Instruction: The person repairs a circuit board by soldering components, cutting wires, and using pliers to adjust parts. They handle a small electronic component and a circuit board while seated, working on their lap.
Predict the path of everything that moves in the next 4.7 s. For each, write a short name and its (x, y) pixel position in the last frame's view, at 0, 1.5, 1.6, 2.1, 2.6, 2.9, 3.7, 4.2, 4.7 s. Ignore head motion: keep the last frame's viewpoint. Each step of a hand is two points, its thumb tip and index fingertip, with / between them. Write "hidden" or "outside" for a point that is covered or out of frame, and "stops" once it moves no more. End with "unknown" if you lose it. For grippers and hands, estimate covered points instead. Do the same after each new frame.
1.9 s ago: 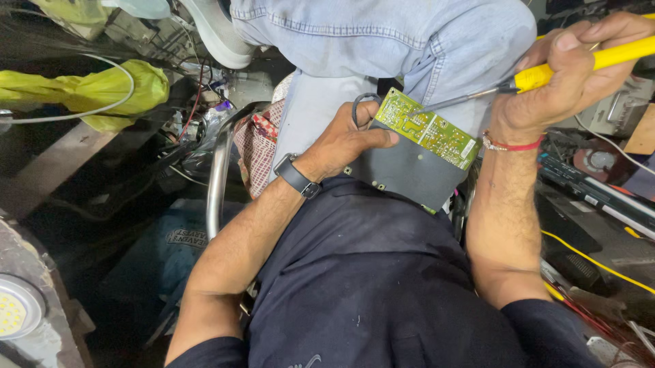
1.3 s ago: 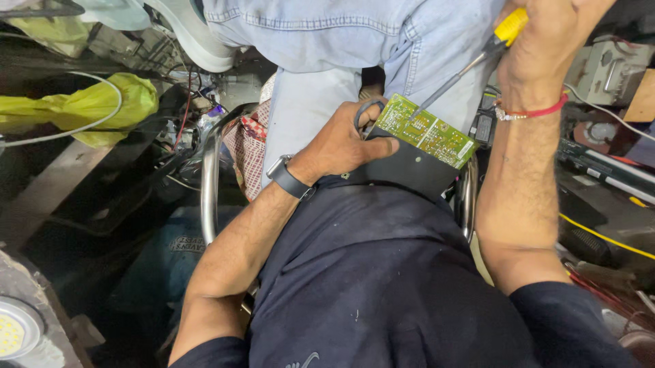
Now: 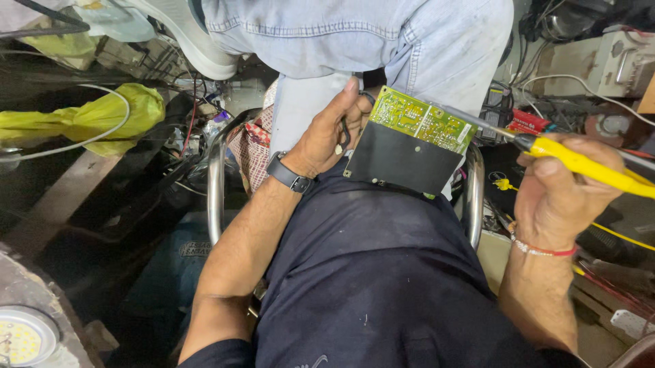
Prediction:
yellow soldering iron: (548, 149) (491, 175) (489, 178) (484, 181) (462, 200) (471, 194) (473, 195) stops
left hand: (346, 83)/(391, 111) (370, 117)/(384, 119) (369, 118)/(380, 122) (371, 117)/(384, 119) (370, 116)/(384, 120) (369, 117)/(384, 118) (376, 121)/(386, 119) (375, 115)/(385, 116) (370, 113)/(374, 121)
right hand: (548, 160)/(574, 149) (485, 186)/(510, 178) (479, 187)/(504, 182) (476, 191)/(500, 181) (451, 207)/(477, 204) (457, 203)/(487, 192) (464, 202)/(490, 194) (462, 202)/(489, 196) (463, 205)/(489, 200)

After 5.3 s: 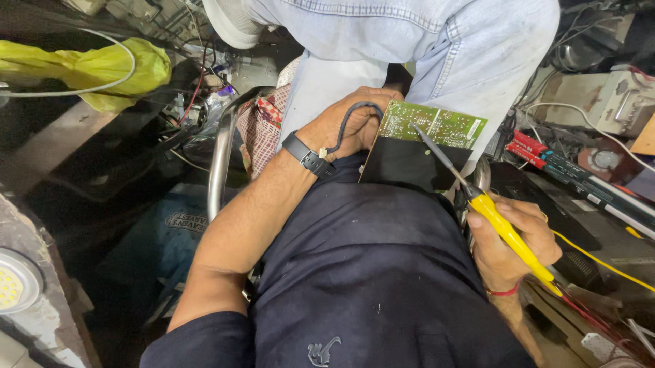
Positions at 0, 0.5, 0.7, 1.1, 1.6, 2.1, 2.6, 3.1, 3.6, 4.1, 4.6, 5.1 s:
green circuit board with black sheet: (423, 146) (425, 142) (426, 143) (420, 151) (424, 145) (425, 144) (424, 146) (425, 140) (399, 150) stops
yellow soldering iron: (484, 205) (495, 201) (492, 200) (484, 211) (486, 210) (485, 210) (484, 213) (522, 210) outside hidden hidden hidden
small purple-brown capacitor: hidden hidden hidden hidden hidden hidden hidden hidden hidden (345, 53) (357, 59) (391, 87)
left hand: (392, 101)/(397, 107) (396, 105)/(398, 112) (395, 109)/(400, 111) (379, 110)/(397, 116) (396, 104)/(402, 111) (391, 106)/(402, 110) (394, 113)/(407, 112) (386, 106)/(397, 108) (335, 53)/(350, 61) (328, 53)/(352, 54) (340, 56)/(367, 63) (377, 82)/(389, 90)
right hand: (471, 210)/(498, 209) (488, 211)/(510, 205) (484, 211)/(508, 206) (474, 220)/(502, 217) (477, 217)/(507, 217) (472, 218)/(505, 217) (474, 221)/(503, 218) (511, 218)/(541, 217) outside outside (648, 15)/outside (382, 92)/(394, 69)

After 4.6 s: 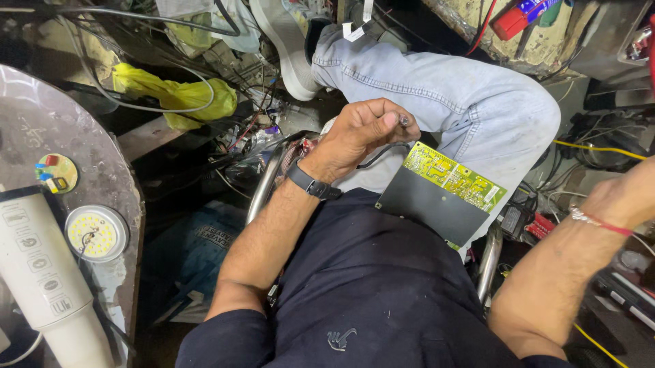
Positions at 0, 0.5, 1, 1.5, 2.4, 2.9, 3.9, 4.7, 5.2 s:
green circuit board with black sheet: (440, 194) (440, 194) (440, 194) (440, 194) (440, 194) (440, 194) (440, 194) (409, 193) (412, 191)
small purple-brown capacitor: (403, 120) (427, 144) (429, 139) (432, 142) (425, 147) (429, 144) (427, 147) (381, 89) hidden
left hand: (392, 116)/(410, 124) (417, 139)/(425, 146) (415, 135)/(425, 142) (422, 140)/(425, 149) (420, 137)/(422, 157) (421, 143)/(427, 146) (422, 152)/(427, 138) (373, 92)/(378, 83) unknown
right hand: (640, 123)/outside (420, 146)/(432, 131) (424, 146)/(434, 132) (426, 149)/(435, 137) (427, 150)/(427, 145) (429, 149)/(435, 136) (428, 149)/(438, 139) (431, 145)/(438, 133) (438, 155)/(444, 147)

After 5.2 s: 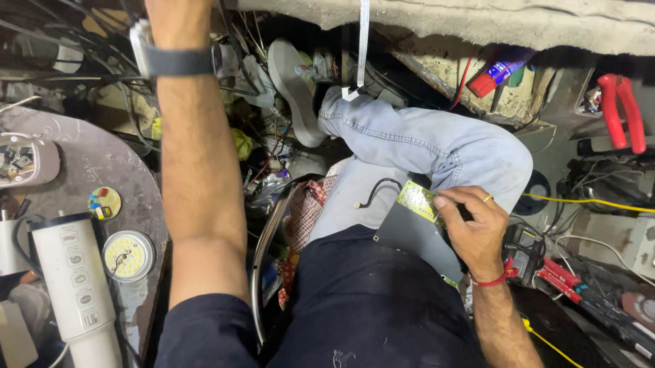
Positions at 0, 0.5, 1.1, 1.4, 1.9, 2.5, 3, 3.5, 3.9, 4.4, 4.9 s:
green circuit board with black sheet: (420, 230) (431, 234) (413, 226) (405, 232) (464, 228) stops
red-handled pliers: (616, 97) (616, 97) (616, 97) (616, 97) (616, 97) (616, 97) (616, 97) (616, 97) (638, 110) (573, 231) (556, 214)
small dark capacitor: hidden hidden hidden hidden (471, 190) (502, 186) (499, 182) (459, 167) (457, 161) (464, 163) (473, 176)
right hand: (439, 198)/(445, 191) (444, 199)/(449, 191) (434, 206)/(437, 197) (432, 201)/(440, 184) (469, 204)/(480, 184) (483, 190)/(502, 181) (498, 194)/(493, 179) (591, 138)/(643, 111) (618, 152)/(643, 133) (547, 255)/(564, 226) (573, 231)/(610, 198)

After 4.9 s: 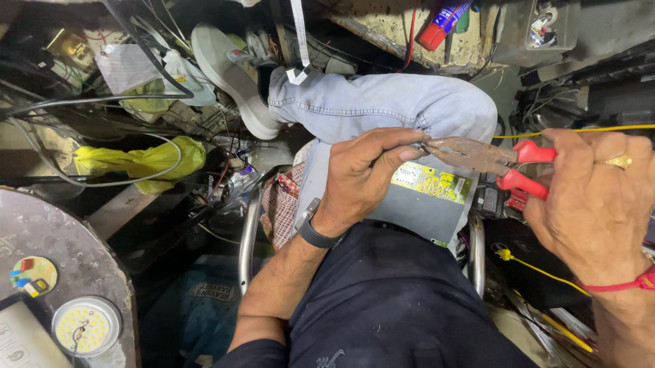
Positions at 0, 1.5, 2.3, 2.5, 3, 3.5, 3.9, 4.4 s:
right hand: (528, 176)/(556, 136) (523, 190)/(557, 150) (542, 183)/(562, 149) (542, 182)/(562, 145) (545, 184)/(563, 151) (547, 191)/(560, 155) (534, 194)/(549, 144) (534, 191)/(552, 153)

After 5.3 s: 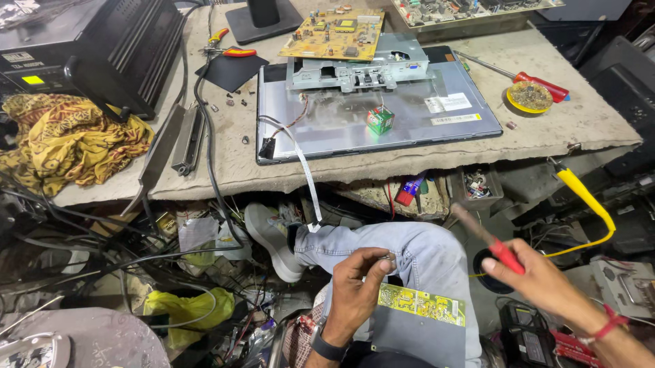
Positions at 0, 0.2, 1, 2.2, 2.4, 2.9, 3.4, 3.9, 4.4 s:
red-handled pliers: (495, 245) (511, 204) (487, 193) (500, 195) stops
small dark capacitor: (390, 258) (392, 262) (402, 272) (400, 271) (403, 268) (569, 93) (527, 87) (530, 94) (522, 159)
left hand: (388, 263)/(390, 254) (388, 262)/(392, 249) (403, 274)/(401, 266) (397, 270)/(395, 275) (396, 269)/(396, 273) (376, 256)/(379, 264) (378, 259)/(378, 268) (379, 262)/(378, 272) (390, 261)/(391, 250)
right hand: (487, 267)/(501, 256) (499, 230)/(513, 223) (480, 205)/(500, 184) (408, 278)/(406, 266) (413, 269)/(411, 259) (576, 101)/(580, 92) (531, 87)/(528, 82) (535, 94)/(531, 88) (529, 167)/(526, 157)

